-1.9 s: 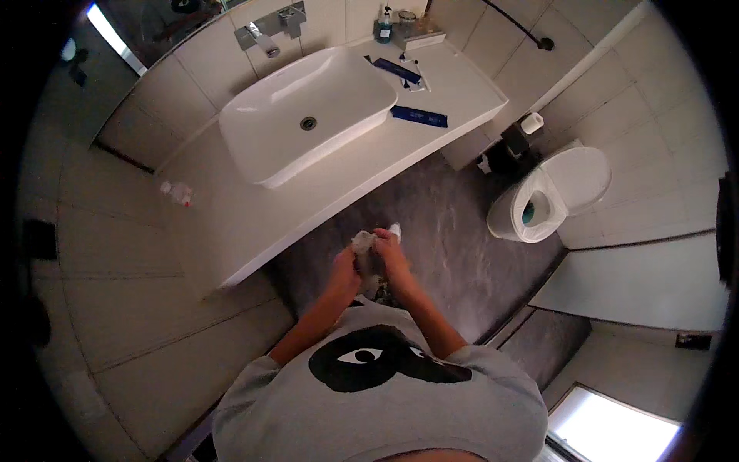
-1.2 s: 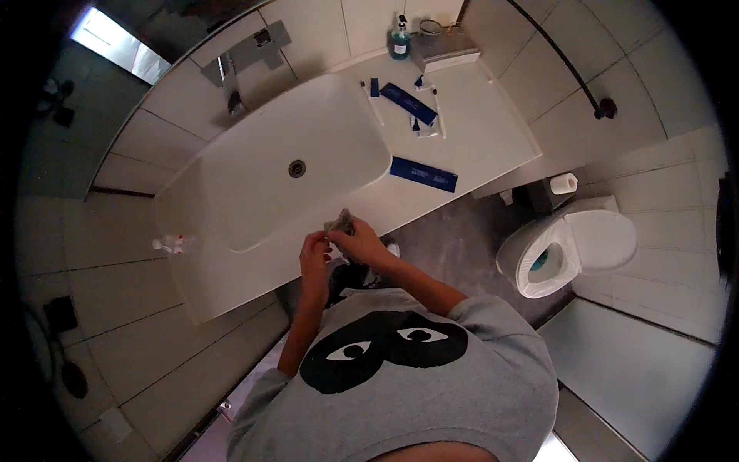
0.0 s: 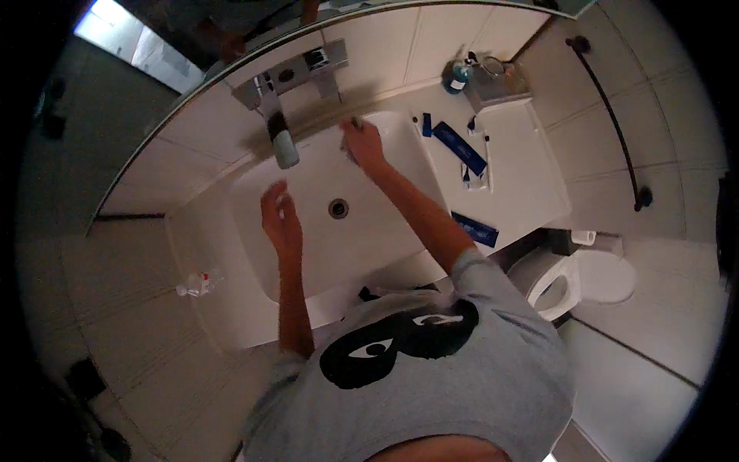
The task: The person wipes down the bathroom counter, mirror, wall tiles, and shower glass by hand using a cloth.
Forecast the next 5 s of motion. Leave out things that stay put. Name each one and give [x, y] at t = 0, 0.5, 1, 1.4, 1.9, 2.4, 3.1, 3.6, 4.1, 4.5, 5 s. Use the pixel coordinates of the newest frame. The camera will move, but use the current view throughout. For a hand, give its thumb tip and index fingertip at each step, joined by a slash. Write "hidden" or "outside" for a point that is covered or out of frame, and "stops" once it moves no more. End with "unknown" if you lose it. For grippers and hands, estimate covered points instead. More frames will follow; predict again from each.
gray cleaning cloth: [354, 133] [331, 88] [329, 189] [307, 190] [309, 187] [312, 188] [320, 172] [329, 176] [338, 173] hidden hidden
left hand: [285, 193]/[283, 180] [322, 256]/[326, 250] [318, 235]/[323, 229] [309, 245]/[314, 241] [298, 241]/[301, 236] [299, 255]/[304, 252] [305, 245]/[309, 241] [309, 237]/[314, 235] [309, 243]/[313, 239] [307, 247]/[310, 243] [301, 248]/[305, 244]
right hand: [341, 118]/[341, 128] [321, 85]/[329, 91] [320, 179]/[322, 179] [301, 171]/[301, 178] [302, 161]/[303, 169] [309, 170]/[304, 177] [314, 159]/[312, 164] [324, 162]/[328, 172] [326, 157]/[335, 176] [342, 171]/[344, 171] [317, 101]/[326, 99]

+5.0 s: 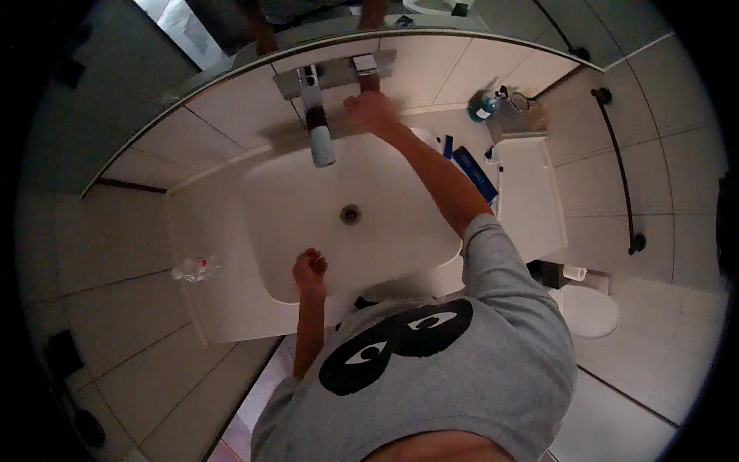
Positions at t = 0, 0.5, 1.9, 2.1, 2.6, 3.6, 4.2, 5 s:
gray cleaning cloth: hidden hidden [381, 290] [362, 308] [345, 297] [388, 312] [493, 364] [508, 394]
clear plastic water bottle: [196, 269] [196, 269] [196, 269] [196, 269] [196, 269] [195, 268] [492, 335] [548, 285]
chrome faucet lever: [368, 79] [361, 79] [385, 99] [385, 99] [385, 99] [385, 99] [385, 99] hidden
left hand: [307, 251]/[311, 247] [302, 253]/[306, 250] [366, 307]/[359, 297] [340, 320]/[336, 309] [241, 303]/[210, 306] [185, 269]/[177, 263] [507, 352]/[510, 339] [559, 301]/[558, 291]
right hand: [347, 107]/[356, 107] [348, 108]/[358, 111] [371, 305]/[358, 282] [355, 316]/[351, 295] [355, 297]/[355, 288] [395, 315]/[400, 311] [494, 366]/[492, 362] [515, 395]/[510, 397]

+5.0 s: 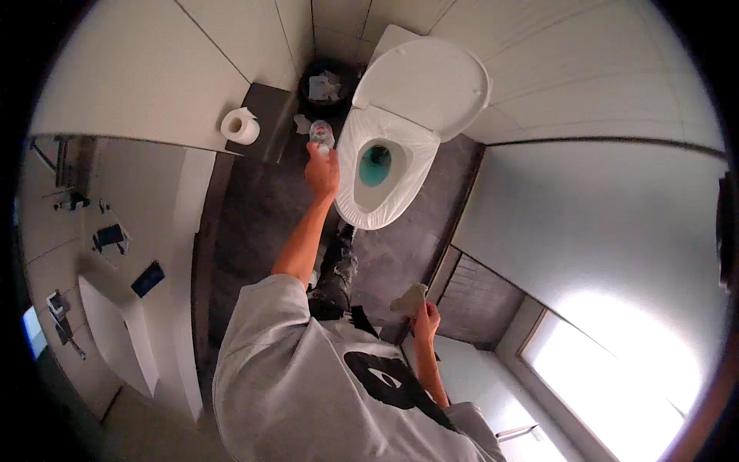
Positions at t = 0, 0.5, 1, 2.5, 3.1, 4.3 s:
gray cleaning cloth: [410, 301] [436, 280] [437, 246] [403, 289] [431, 290] [396, 307]
clear plastic water bottle: [321, 136] [323, 85] [323, 85] hidden hidden hidden
left hand: [334, 146]/[318, 140] [332, 111]/[314, 103] [372, 231]/[368, 228] [402, 281]/[387, 281] [430, 281]/[411, 287] [385, 310]/[379, 298]
right hand: [421, 296]/[418, 300] [447, 275]/[444, 280] [452, 242]/[445, 245] [435, 81]/[420, 69] [433, 73]/[427, 68] [408, 306]/[389, 296]

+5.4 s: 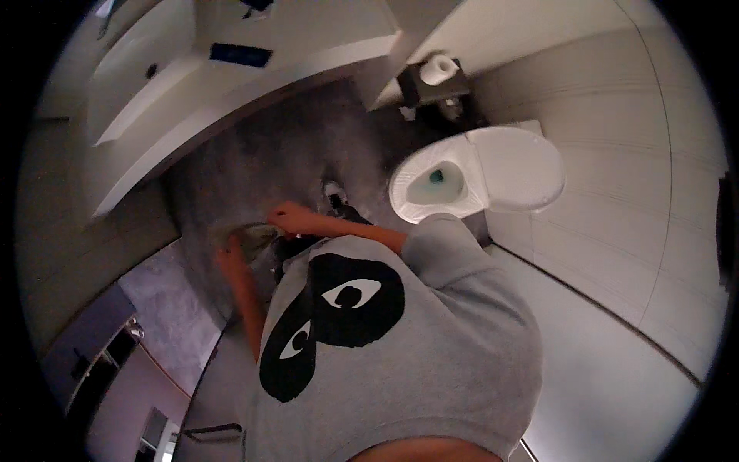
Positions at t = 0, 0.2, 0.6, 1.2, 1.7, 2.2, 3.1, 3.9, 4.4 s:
gray cleaning cloth: [252, 237] [235, 211] [185, 207] [139, 193] [104, 184] [87, 147] [121, 92] [122, 75] [117, 81]
left hand: [237, 230]/[231, 231] [230, 206]/[230, 212] [170, 203]/[176, 205] [139, 202]/[146, 190] [101, 173]/[107, 159] [80, 145]/[81, 135] [125, 89]/[125, 76] [125, 71]/[125, 60] [121, 77]/[121, 66]
right hand: [268, 221]/[269, 219] [252, 196]/[251, 198] [188, 197]/[195, 194] [124, 219]/[129, 207] [93, 216]/[92, 206] [127, 153]/[133, 149] [132, 145]/[139, 146] [148, 160]/[148, 157] [157, 165]/[159, 163]

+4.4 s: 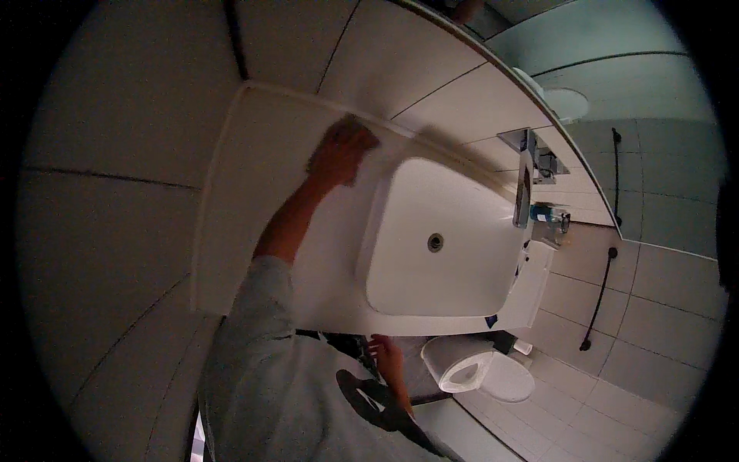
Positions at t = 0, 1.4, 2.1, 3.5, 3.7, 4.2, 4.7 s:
gray cleaning cloth: [345, 148] [384, 325] [363, 321] [491, 326] [505, 317] [503, 316] [498, 317]
long blue toiletry packet: [491, 320] [491, 320] [491, 320] [502, 364] [501, 367] [498, 362] [523, 339]
left hand: [358, 155]/[370, 139] [378, 298]/[378, 280] [350, 301]/[346, 285] [470, 309]/[472, 295] [485, 298]/[488, 285] [484, 293]/[488, 281] [477, 298]/[480, 285]
right hand: [376, 343]/[371, 334] [428, 384]/[424, 377] [464, 325]/[480, 314] [491, 361]/[490, 360] [490, 364]/[488, 364] [488, 359]/[485, 358] [511, 336]/[509, 335]

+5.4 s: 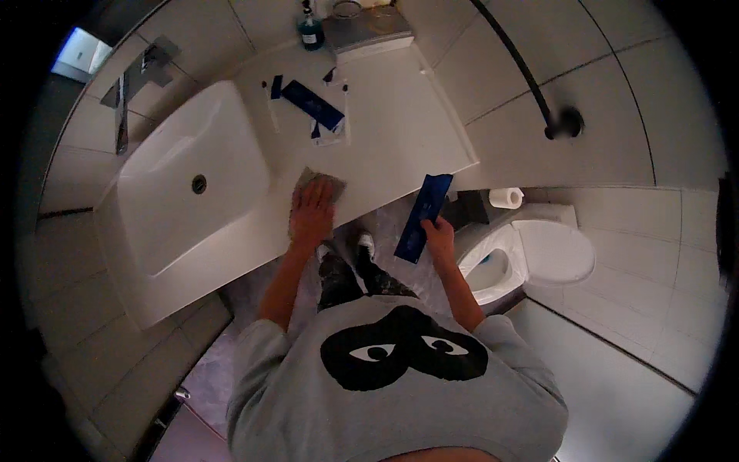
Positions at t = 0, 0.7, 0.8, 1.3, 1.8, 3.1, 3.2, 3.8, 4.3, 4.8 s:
gray cleaning cloth: [316, 194] [288, 199] [290, 198] [293, 200] stops
long blue toiletry packet: [423, 217] [298, 104] [301, 104] [394, 153] [430, 210] [421, 217] [421, 217] [426, 208] [433, 222] [427, 222]
long blue toiletry packet: [312, 105] [312, 105] [304, 91] [398, 147] [432, 204] [424, 217] [424, 217] [428, 206] [436, 220] [429, 221]
small blue wrapper scrap: [329, 76] [329, 76] [329, 76] [329, 76] [329, 76] [329, 78] [330, 79] hidden hidden [330, 136]
tiny white toothpaste tube: [329, 142] [329, 142] [329, 142] [329, 142] [329, 142] [329, 142] [329, 142] [332, 149] [331, 130] [338, 86]
left hand: [332, 206]/[331, 184] [317, 213]/[309, 191] [318, 213]/[311, 190] [318, 211]/[310, 189] [317, 141]/[306, 124] [326, 83]/[327, 78] [328, 87]/[329, 81] [324, 157]/[326, 151] [323, 129]/[325, 127] [334, 99]/[332, 91]
right hand: [423, 215]/[420, 215] [310, 103]/[324, 93] [312, 109]/[326, 99] [392, 149]/[399, 151] [428, 212]/[431, 209] [419, 217]/[426, 219] [420, 219]/[426, 222] [424, 212]/[428, 214] [430, 221]/[435, 226] [425, 223]/[429, 227]

